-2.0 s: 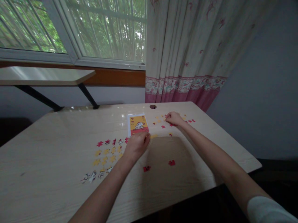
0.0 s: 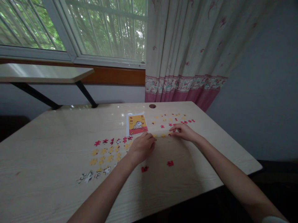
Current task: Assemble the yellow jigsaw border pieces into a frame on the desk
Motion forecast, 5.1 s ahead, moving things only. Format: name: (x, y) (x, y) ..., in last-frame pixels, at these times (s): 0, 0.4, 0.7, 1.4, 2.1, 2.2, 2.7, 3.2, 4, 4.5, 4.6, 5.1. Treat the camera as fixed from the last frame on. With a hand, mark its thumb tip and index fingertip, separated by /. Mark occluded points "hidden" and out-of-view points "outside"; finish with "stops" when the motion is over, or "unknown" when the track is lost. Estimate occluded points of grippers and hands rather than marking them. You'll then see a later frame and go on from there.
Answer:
plain yellow jigsaw piece: (163, 136) (164, 135) (164, 135) (166, 134) (165, 134) (165, 134) (164, 134) (164, 134) (166, 135) (165, 124) (163, 120) (161, 120)
left hand: (153, 143)/(156, 142) (162, 137)/(161, 135) (163, 136)/(164, 134) (163, 133)/(164, 134) (161, 135)/(163, 135) (161, 135)/(163, 136) (160, 137)/(165, 136) (160, 137)/(164, 137) (163, 136)/(164, 133) (163, 124)/(164, 123) (160, 120)/(162, 119) (158, 117)/(159, 119)

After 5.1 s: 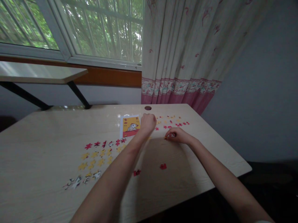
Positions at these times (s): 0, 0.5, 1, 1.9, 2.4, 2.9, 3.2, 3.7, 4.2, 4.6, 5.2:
left hand: (153, 120)/(154, 121) (136, 138)/(137, 140) (135, 147)/(138, 144) stops
right hand: (167, 139)/(165, 138) (164, 139)/(163, 139) (159, 126)/(157, 124) (168, 128)/(165, 125) (160, 129)/(159, 123) (166, 138)/(166, 136) (165, 140)/(164, 138) (163, 139)/(163, 138) (163, 137)/(163, 137) (163, 138)/(162, 137) (180, 117)/(177, 117)

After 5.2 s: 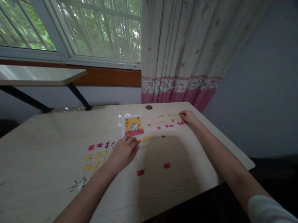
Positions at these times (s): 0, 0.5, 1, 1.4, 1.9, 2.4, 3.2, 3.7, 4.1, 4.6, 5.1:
yellow jigsaw piece with dark outline mark: (173, 115) (173, 115) (173, 115) (172, 115) (170, 118) (157, 143) stops
left hand: (138, 147)/(139, 143) (138, 147)/(140, 143) (137, 146)/(140, 142) (137, 145)/(139, 141) (138, 146)/(141, 142) (144, 149)/(147, 146) (143, 148)/(145, 146) (143, 149)/(146, 146) (143, 149)/(145, 147) (143, 151)/(148, 149) (143, 151)/(147, 149)
right hand: (181, 115)/(178, 115) (176, 115)/(174, 115) (175, 117)/(174, 117) (175, 118)/(174, 117) (171, 120)/(170, 119) (159, 142)/(156, 143) (177, 115)/(178, 115) (177, 116)/(178, 115) (175, 116)/(177, 115) (175, 118)/(177, 116) (174, 117)/(174, 116)

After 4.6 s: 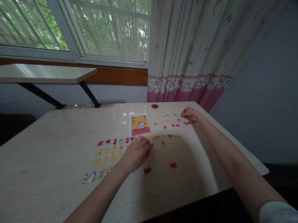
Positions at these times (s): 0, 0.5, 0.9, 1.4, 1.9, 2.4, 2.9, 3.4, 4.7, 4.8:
small yellow jigsaw edge piece: (181, 116) (179, 116) (171, 138) (171, 141) (171, 139) (169, 141) (167, 142) stops
left hand: (150, 149)/(154, 147) (149, 149)/(153, 148) (158, 149)/(160, 150) (157, 149)/(164, 147) (157, 149)/(164, 147) (157, 149)/(164, 148) (158, 149)/(164, 147) (156, 151)/(166, 149) stops
right hand: (181, 118)/(182, 116) (180, 116)/(180, 116) (172, 139)/(171, 138) (174, 141)/(170, 140) (174, 142)/(170, 139) (169, 142)/(169, 140) (167, 140)/(166, 140) stops

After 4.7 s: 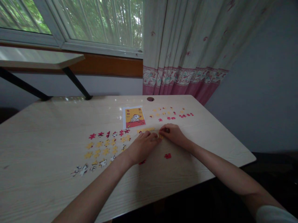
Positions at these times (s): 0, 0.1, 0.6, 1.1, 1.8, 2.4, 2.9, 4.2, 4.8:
left hand: (151, 144)/(161, 141) (151, 144)/(161, 141) (151, 145)/(161, 141) (150, 145)/(161, 141) (147, 146)/(160, 142) (147, 146)/(160, 141) (147, 141)/(155, 139) (152, 143)/(161, 142) (153, 144)/(162, 141)
right hand: (160, 132)/(160, 132) (161, 132)/(160, 132) (169, 126)/(168, 128) (165, 130)/(164, 131) (163, 139)/(161, 134) (164, 137)/(162, 134) (161, 139)/(160, 133) (165, 140)/(166, 139) (164, 137)/(165, 135)

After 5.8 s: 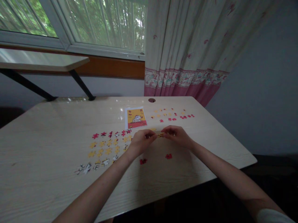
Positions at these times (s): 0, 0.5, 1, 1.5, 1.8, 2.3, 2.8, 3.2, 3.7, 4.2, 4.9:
yellow jigsaw piece with dark outline mark: (159, 135) (159, 137) (158, 136) (156, 135) (156, 134) (159, 139) (181, 124) (182, 130) (182, 130) (182, 130) hidden
small yellow jigsaw edge piece: (162, 135) (162, 137) (162, 136) (167, 132) (178, 127) (178, 128) (178, 128) (178, 128) (178, 128) (178, 128) hidden
yellow jigsaw piece with red spot: (184, 110) (184, 110) (184, 110) (184, 110) (184, 110) (184, 110) (184, 110) (184, 110) (184, 110) (184, 111) (160, 127)
left hand: (156, 136)/(156, 138) (155, 137)/(156, 138) (156, 137)/(155, 140) (154, 134)/(153, 137) (153, 133)/(153, 137) (156, 138)/(156, 140) (153, 136)/(154, 137) (150, 136)/(152, 137) (149, 135)/(152, 136) (150, 136)/(152, 136) (154, 134)/(154, 133)
right hand: (163, 135)/(161, 133) (164, 136)/(162, 135) (162, 136)/(163, 135) (168, 132)/(167, 132) (179, 128)/(178, 126) (164, 138)/(164, 137) (183, 125)/(184, 127) (186, 125)/(189, 127) (183, 111)/(187, 112) (183, 112)/(184, 112) (161, 130)/(160, 126)

